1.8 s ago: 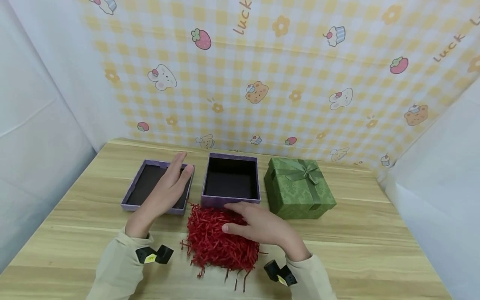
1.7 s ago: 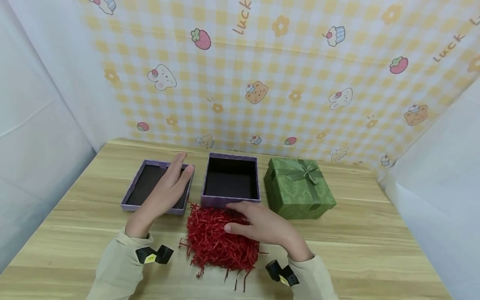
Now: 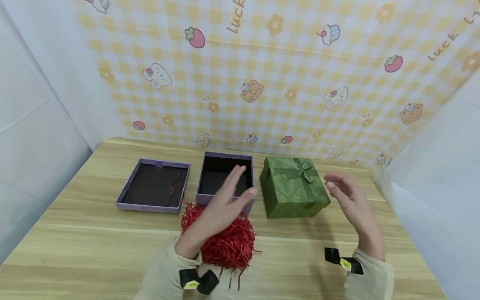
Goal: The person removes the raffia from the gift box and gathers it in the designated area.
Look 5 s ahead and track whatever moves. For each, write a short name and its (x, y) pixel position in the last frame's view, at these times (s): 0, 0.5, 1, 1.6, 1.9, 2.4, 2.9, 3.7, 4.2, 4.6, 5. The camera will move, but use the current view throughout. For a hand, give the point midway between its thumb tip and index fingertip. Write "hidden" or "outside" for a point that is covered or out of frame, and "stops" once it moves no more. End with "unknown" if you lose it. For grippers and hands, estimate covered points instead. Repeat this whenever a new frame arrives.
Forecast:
left hand: (248, 176) (279, 175) (276, 178) unknown
right hand: (325, 180) (325, 183) (322, 188) (322, 189) (320, 192) (319, 193) (318, 192) stops

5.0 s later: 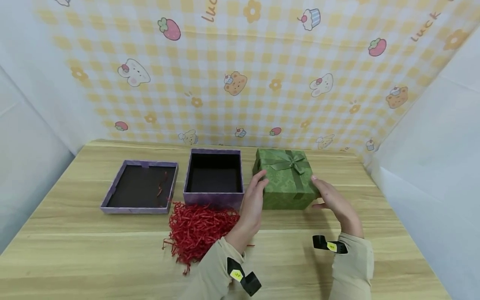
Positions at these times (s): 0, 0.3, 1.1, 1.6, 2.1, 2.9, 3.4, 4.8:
green gift box lid with bow: (288, 172) (288, 172) (288, 172) (287, 173) (288, 173) (290, 168) (290, 165) (323, 166)
left hand: (263, 174) (262, 174) (259, 173) (261, 176) (262, 176) (262, 176) (264, 173) (273, 167)
right hand: (308, 179) (310, 176) (311, 174) (309, 176) (311, 177) (314, 175) (315, 173) (346, 163)

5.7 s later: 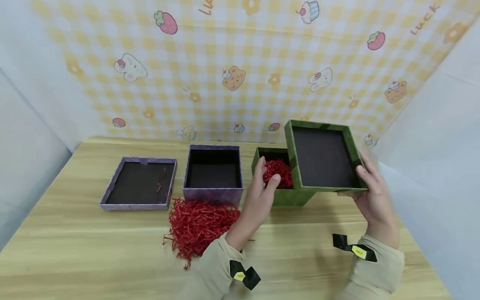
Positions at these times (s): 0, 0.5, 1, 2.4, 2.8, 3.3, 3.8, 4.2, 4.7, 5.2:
green gift box lid with bow: hidden (333, 161) (340, 174) (326, 182) (332, 178) stops
left hand: (268, 164) (264, 175) stops
right hand: (356, 158) (380, 159) (378, 171) (347, 183) (352, 181) (329, 155) (291, 157) (274, 161) (266, 166) (265, 166)

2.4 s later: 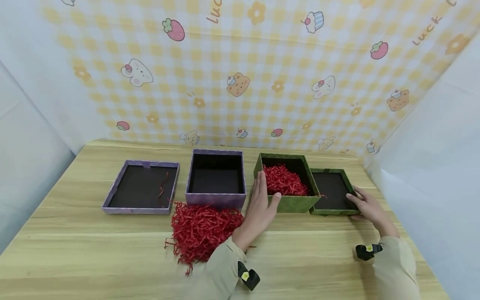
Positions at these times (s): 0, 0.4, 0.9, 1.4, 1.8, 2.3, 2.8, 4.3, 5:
right hand: (349, 190) (354, 188) (333, 162) (294, 163) (277, 167) (269, 172) (267, 172) (265, 179) (268, 178)

